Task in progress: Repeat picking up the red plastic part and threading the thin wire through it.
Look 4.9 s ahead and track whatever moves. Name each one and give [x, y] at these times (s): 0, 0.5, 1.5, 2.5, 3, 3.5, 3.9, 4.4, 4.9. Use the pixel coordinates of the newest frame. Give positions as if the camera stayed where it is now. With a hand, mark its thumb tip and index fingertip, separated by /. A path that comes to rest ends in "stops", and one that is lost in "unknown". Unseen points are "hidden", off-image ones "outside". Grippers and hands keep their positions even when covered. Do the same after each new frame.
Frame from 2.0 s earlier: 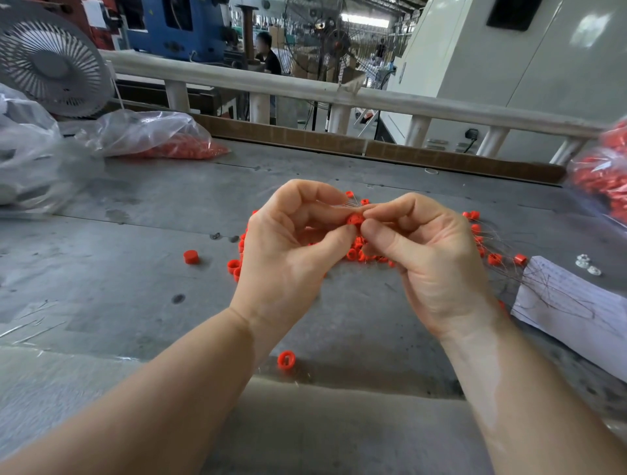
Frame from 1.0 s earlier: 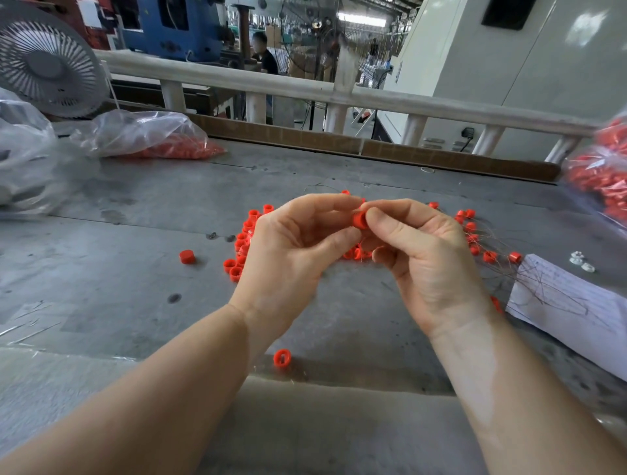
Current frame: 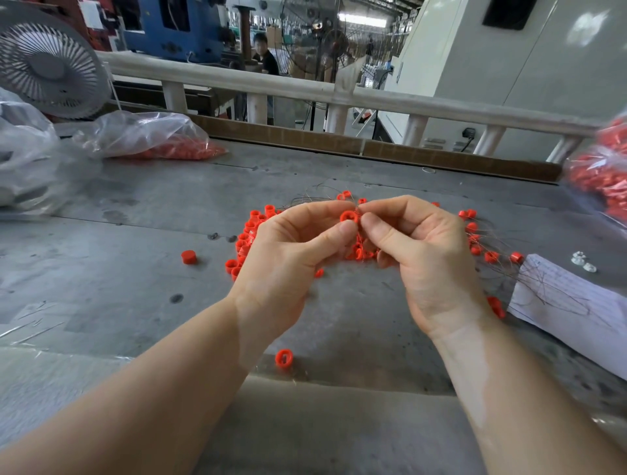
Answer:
red plastic cap: [349, 217] [351, 233] [344, 213] [345, 210] [351, 214] [350, 208] [354, 214] [374, 210] [362, 220]
thin copper wire: [359, 214] [358, 226] [356, 246] [356, 218] [359, 226] [357, 229] [357, 227] [357, 226] hidden
left hand: [355, 228]/[361, 210] [364, 244]/[376, 228] [344, 218]/[359, 210] [345, 219]/[353, 225] [359, 231]/[359, 205] [350, 219]/[362, 208] [351, 226]/[368, 213] [342, 230]/[357, 226] [374, 248]/[375, 225]
right hand: [357, 217]/[359, 212] [354, 227]/[336, 228] [346, 226]/[341, 204] [353, 218]/[346, 210] [359, 213]/[354, 214] [358, 210]/[360, 200] [344, 219]/[349, 212] [365, 208]/[362, 208] [347, 218]/[343, 226]

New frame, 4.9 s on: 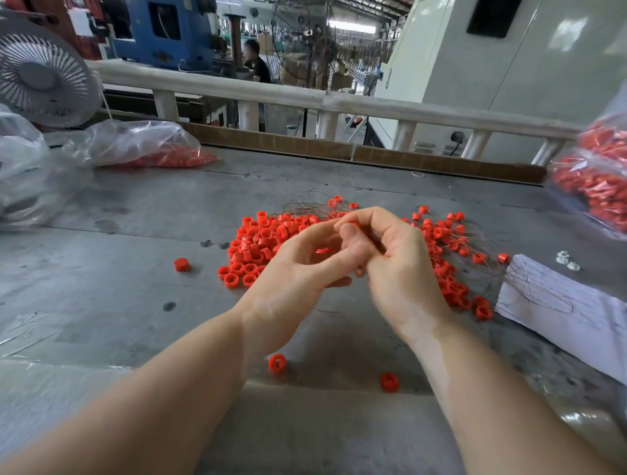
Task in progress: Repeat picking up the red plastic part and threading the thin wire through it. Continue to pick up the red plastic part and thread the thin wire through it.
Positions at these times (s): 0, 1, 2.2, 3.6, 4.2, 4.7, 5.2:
red plastic cap: [353, 224] [350, 225] [345, 228] [339, 218] hidden hidden hidden
thin copper wire: hidden hidden [342, 214] [346, 221] [335, 236] [345, 245] [433, 215]
left hand: [364, 251]/[366, 229] [347, 238]/[338, 229] [355, 244]/[346, 222] [341, 224]/[350, 215] [327, 225]/[335, 232] [306, 218]/[311, 234] [305, 225]/[314, 229]
right hand: [338, 223]/[334, 231] [337, 229]/[347, 184] [340, 226]/[335, 214] [340, 223]/[337, 225] [337, 236]/[332, 240] [347, 244]/[345, 252] [440, 207]/[434, 213]

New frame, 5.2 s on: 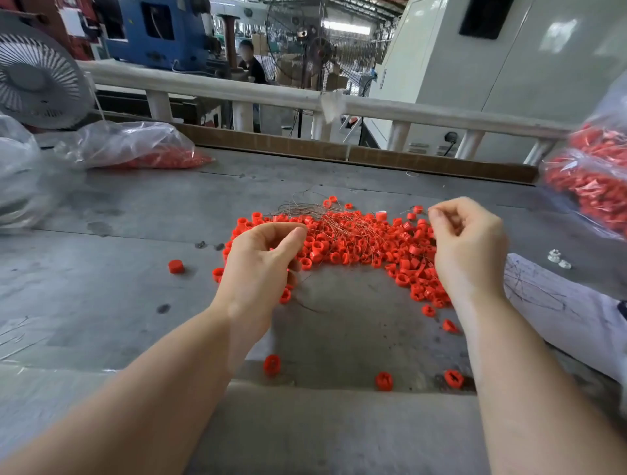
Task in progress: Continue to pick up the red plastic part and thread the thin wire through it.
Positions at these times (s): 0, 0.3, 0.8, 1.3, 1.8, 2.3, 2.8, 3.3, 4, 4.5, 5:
thin copper wire: [427, 215] [447, 236] hidden hidden hidden hidden hidden hidden hidden hidden hidden
thin copper wire: hidden hidden hidden hidden hidden hidden hidden hidden [337, 257] [341, 232] [335, 230]
left hand: [300, 226]/[309, 230] [298, 236]/[306, 232] [314, 264]/[299, 263] [311, 273]/[315, 261] [292, 247]/[302, 214] [317, 275]/[317, 261] [328, 273]/[326, 267] [331, 273]/[328, 265] [326, 262]/[324, 249] [325, 261]/[325, 242] [324, 237]/[323, 221]
right hand: [434, 207]/[428, 213] [466, 241]/[446, 249] [380, 240]/[374, 232] [376, 259]/[342, 236] [363, 258]/[348, 254] [357, 256]/[350, 245] [376, 260]/[333, 232] [353, 255]/[345, 249] [347, 259]/[335, 252] [350, 239]/[338, 223] [348, 232]/[338, 226]

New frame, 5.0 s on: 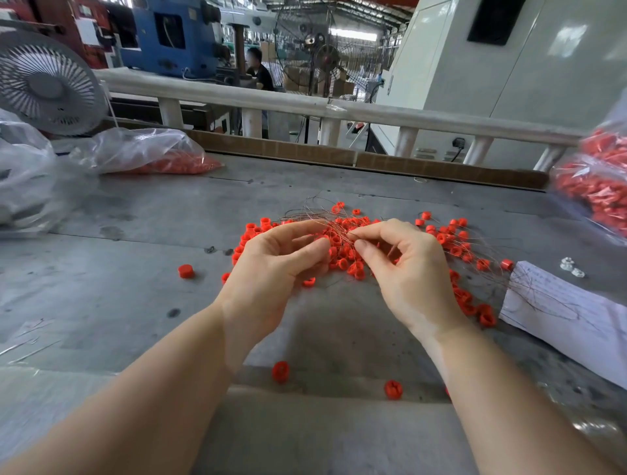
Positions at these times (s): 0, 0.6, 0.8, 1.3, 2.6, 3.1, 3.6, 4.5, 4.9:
red plastic cap: [309, 282] [309, 282] [309, 282] [309, 282] hidden hidden [325, 253] [330, 240] [331, 242]
thin copper wire: [343, 238] [334, 243] [335, 240] [331, 235] [341, 243] [338, 252] [339, 251] [351, 240] [352, 240]
left hand: [332, 245]/[331, 229] [315, 228]/[329, 228] [308, 226]/[318, 227] [291, 219]/[298, 219] [334, 255]/[342, 259] [343, 267]/[350, 267] [327, 259]/[331, 242] [337, 254]/[338, 233] [336, 257]/[333, 238]
right hand: [356, 240]/[346, 234] [352, 251]/[343, 248] [350, 246]/[342, 248] [359, 258]/[352, 257] [348, 234]/[332, 230] [333, 252]/[332, 257] [340, 253]/[335, 253] [350, 237]/[350, 236] [354, 235]/[352, 234]

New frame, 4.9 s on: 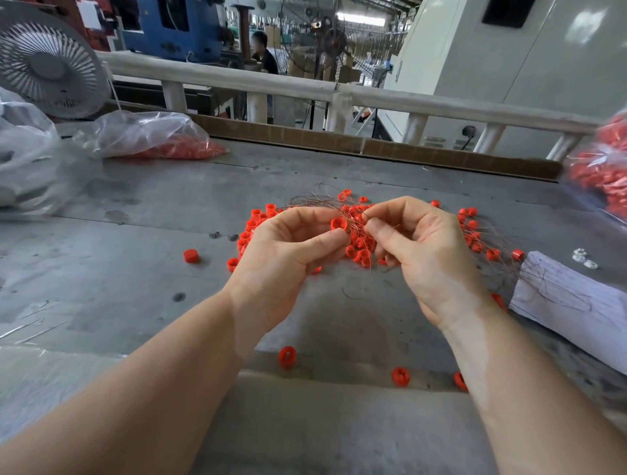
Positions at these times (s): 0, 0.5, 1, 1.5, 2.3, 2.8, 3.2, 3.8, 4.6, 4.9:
left hand: [344, 240]/[341, 221] [347, 241]/[355, 214] [347, 241]/[348, 214] [343, 239]/[346, 212] [350, 243]/[348, 224] [339, 235]/[359, 217] stops
right hand: [362, 219]/[361, 217] [357, 224]/[359, 220] [360, 222]/[360, 219] [353, 227]/[354, 225] [348, 231]/[348, 233] [354, 231]/[354, 233] [355, 232]/[352, 235] [355, 234]/[362, 224] [355, 231]/[359, 233] [353, 233]/[355, 235]

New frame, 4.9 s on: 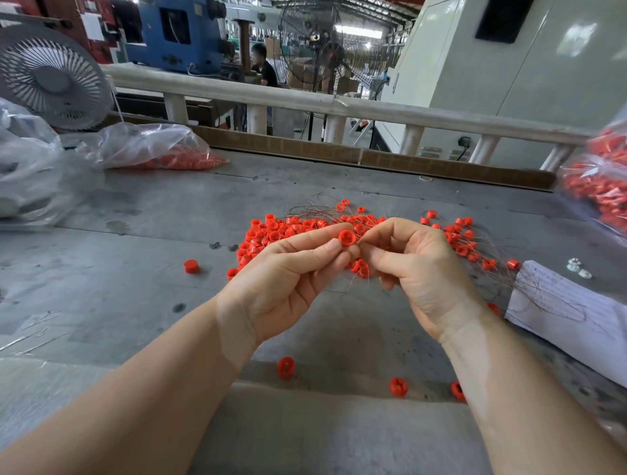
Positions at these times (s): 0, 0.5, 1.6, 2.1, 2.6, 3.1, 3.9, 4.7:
left hand: [338, 250]/[355, 228] [338, 253]/[356, 233] [338, 261]/[355, 240] [337, 261]/[353, 243] [336, 264]/[353, 244] [337, 262]/[353, 246] [342, 254]/[356, 235] [339, 247]/[354, 233]

